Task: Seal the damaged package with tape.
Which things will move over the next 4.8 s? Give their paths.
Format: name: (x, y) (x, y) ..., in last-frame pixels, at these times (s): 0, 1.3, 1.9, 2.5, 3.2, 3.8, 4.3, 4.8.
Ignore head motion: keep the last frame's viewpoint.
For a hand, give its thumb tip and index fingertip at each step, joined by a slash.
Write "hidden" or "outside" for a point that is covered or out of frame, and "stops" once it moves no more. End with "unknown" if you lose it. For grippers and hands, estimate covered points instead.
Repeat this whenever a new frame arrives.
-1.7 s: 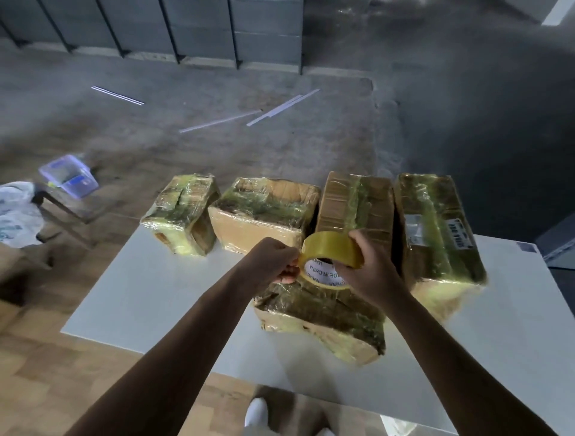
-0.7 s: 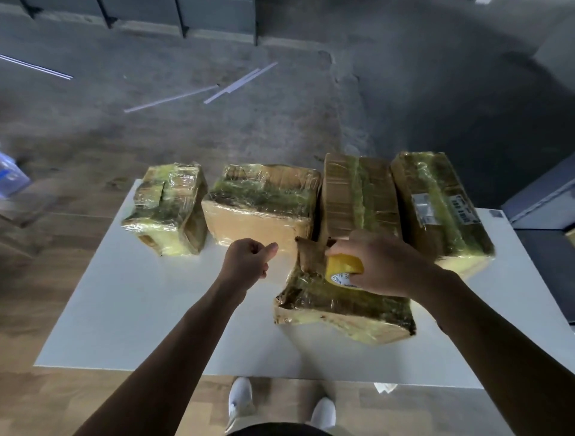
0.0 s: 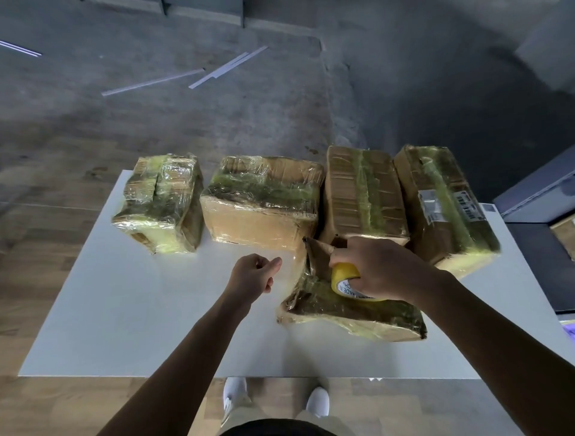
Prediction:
crumpled cardboard box with red print: (349, 306) (348, 305) (353, 303) (358, 304) (360, 304) (358, 300) (356, 297) (353, 296)
yellow tape roll: (347, 280) (342, 278) (381, 280) (380, 278) (401, 298) (405, 295) (414, 292) (425, 300)
left hand: (278, 259)/(271, 273) (305, 255)/(296, 261) (314, 257)/(295, 254) (324, 267)/(298, 256) (342, 329)/(350, 247) (340, 314)/(332, 278) (339, 307)/(327, 281) (338, 302)/(343, 267)
right hand: (343, 279)/(326, 258) (337, 277)/(322, 256) (381, 275)/(357, 245) (378, 290)/(367, 258) (388, 290)/(366, 276) (396, 297)/(382, 274) (406, 296)/(395, 261) (415, 295)/(394, 271)

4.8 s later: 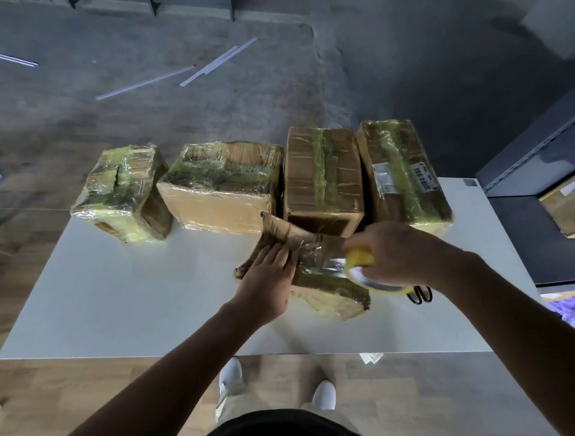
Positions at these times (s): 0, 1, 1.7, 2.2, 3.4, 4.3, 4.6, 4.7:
crumpled cardboard box with red print: (304, 271) (302, 261) (309, 261) (309, 262) (278, 266) (245, 262) stops
yellow tape roll: (367, 271) (399, 273) (392, 290) (380, 287) (293, 224) (283, 229) (332, 251) (327, 250)
left hand: (290, 279)/(295, 244) (327, 283)/(332, 251) (342, 292)/(341, 251) (337, 294)/(313, 267) (253, 267)/(246, 222) (219, 288)/(226, 224) (215, 286)/(224, 225) (221, 273)/(227, 214)
right hand: (357, 266)/(339, 244) (390, 285)/(385, 253) (384, 291)/(374, 269) (376, 288)/(365, 264) (300, 218)/(281, 190) (298, 230)/(261, 198) (324, 231)/(284, 217) (321, 237)/(287, 223)

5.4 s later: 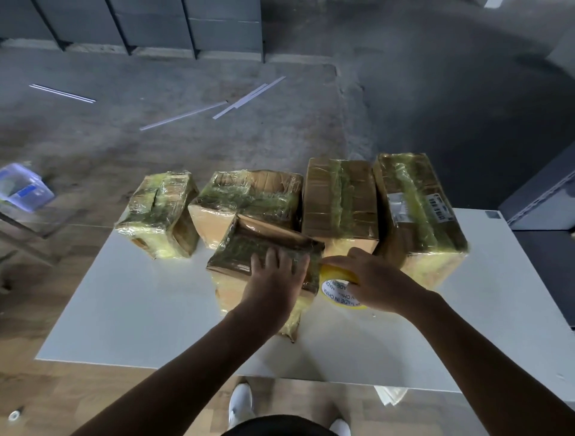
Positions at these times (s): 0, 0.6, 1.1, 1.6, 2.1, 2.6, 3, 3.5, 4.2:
crumpled cardboard box with red print: (265, 274) (260, 276) (253, 278) (247, 283) (239, 282) (235, 280) (235, 278) (235, 276) (249, 275)
yellow tape roll: (341, 284) (303, 253) (293, 270) (275, 260) (273, 260) (277, 261) (311, 285) (309, 284) (322, 239)
left hand: (283, 285)/(305, 246) (259, 281)/(255, 236) (220, 287)/(218, 228) (201, 283)/(223, 245) (188, 295)/(198, 254) (218, 294)/(228, 255) (240, 274)/(248, 241) (263, 294)/(265, 258) (251, 280)/(267, 245)
right hand: (346, 282)/(317, 253) (316, 253)/(292, 216) (297, 263)/(260, 239) (283, 269)/(264, 239) (284, 267)/(250, 240) (286, 265)/(261, 242) (309, 279)/(287, 264) (310, 284)/(291, 266) (330, 239)/(331, 205)

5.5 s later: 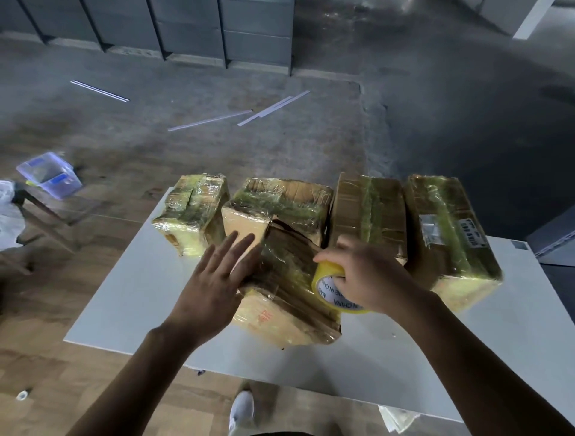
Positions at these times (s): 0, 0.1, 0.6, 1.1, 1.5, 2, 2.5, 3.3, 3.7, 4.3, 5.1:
crumpled cardboard box with red print: (283, 289) (283, 293) (291, 298) (260, 293) (254, 293) (281, 316) (275, 314) (253, 320) (249, 312) stops
yellow tape roll: (336, 288) (337, 286) (334, 281) (339, 307) (329, 305) (333, 277) (336, 299) (344, 337) (328, 343) (341, 330) (342, 318)
black-handled scissors: (459, 339) (459, 339) (459, 339) (459, 339) (459, 339) (459, 339) (459, 339) (459, 339) (459, 339) (459, 339) (470, 327)
left hand: (243, 296)/(259, 241) (242, 301)/(272, 253) (270, 315)/(292, 269) (238, 334)/(252, 277) (286, 317)/(301, 270) (287, 287)/(300, 244) (280, 273)/(289, 241) (286, 274)/(284, 256) (305, 294)/(311, 282) (333, 355)/(338, 348) (343, 360)/(345, 341)
right hand: (331, 271)/(311, 250) (332, 269)/(312, 248) (338, 276)/(308, 244) (344, 308)/(323, 284) (332, 303)/(313, 280) (352, 280)/(332, 247) (346, 296)/(332, 267) (356, 318)/(335, 312) (339, 322)/(325, 314) (358, 320)/(354, 304) (459, 341)/(449, 332)

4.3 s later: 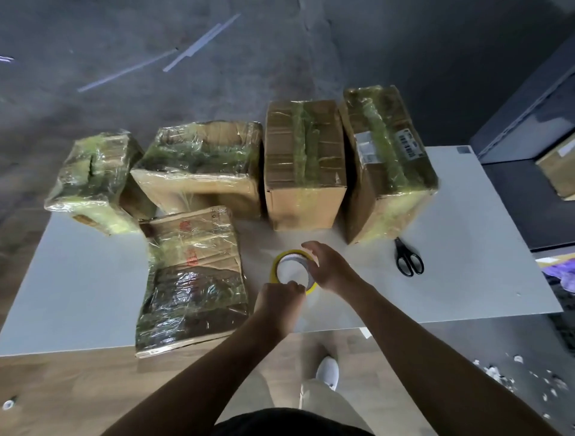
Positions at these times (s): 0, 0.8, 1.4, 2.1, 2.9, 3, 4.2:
yellow tape roll: (295, 271) (294, 260) (289, 256) (289, 256) (289, 256) (287, 256) (297, 273)
black-handled scissors: (405, 255) (412, 241) (417, 248) (450, 248) (317, 237) (311, 251) (276, 248)
left hand: (286, 298)/(292, 290) (299, 300)/(299, 281) (402, 269)/(391, 260) (434, 254)/(421, 250) (304, 266)/(302, 250) (297, 290)/(293, 263) (280, 315)/(286, 304)
right hand: (308, 259)/(303, 244) (406, 256)/(398, 249) (410, 255)/(412, 249) (423, 261)/(427, 261) (322, 257)/(316, 240) (317, 267)/(311, 255) (289, 251)/(304, 247)

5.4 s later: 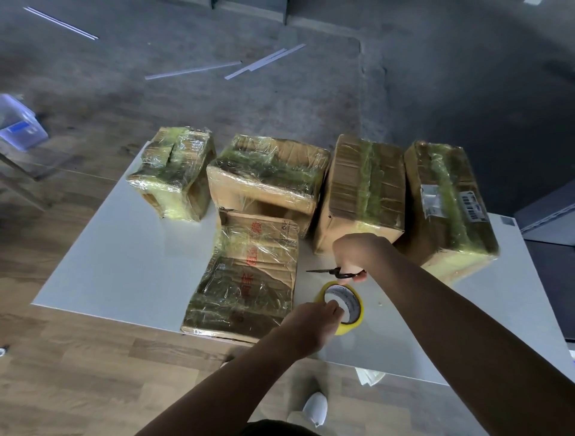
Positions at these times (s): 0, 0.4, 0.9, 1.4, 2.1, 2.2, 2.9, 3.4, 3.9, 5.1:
yellow tape roll: (341, 307) (347, 316) (360, 320) (361, 315) stops
black-handled scissors: (337, 271) (346, 282) (392, 310) stops
left hand: (321, 316)/(330, 312) (321, 320)/(330, 316) (321, 370)/(330, 349) (348, 333)/(352, 327) (298, 262)/(301, 259) (278, 258)/(286, 251) (271, 275)/(275, 258) (271, 274)/(275, 257) (264, 272)/(269, 259) (238, 231)/(228, 229)
right hand: (345, 281)/(359, 279) (352, 293)/(369, 288) (396, 319)/(404, 310) (396, 315)/(395, 307) (322, 261)/(318, 250) (318, 255)/(312, 242) (296, 252)/(288, 245) (286, 276)/(276, 274) (283, 269)/(277, 273) (281, 239)/(282, 247)

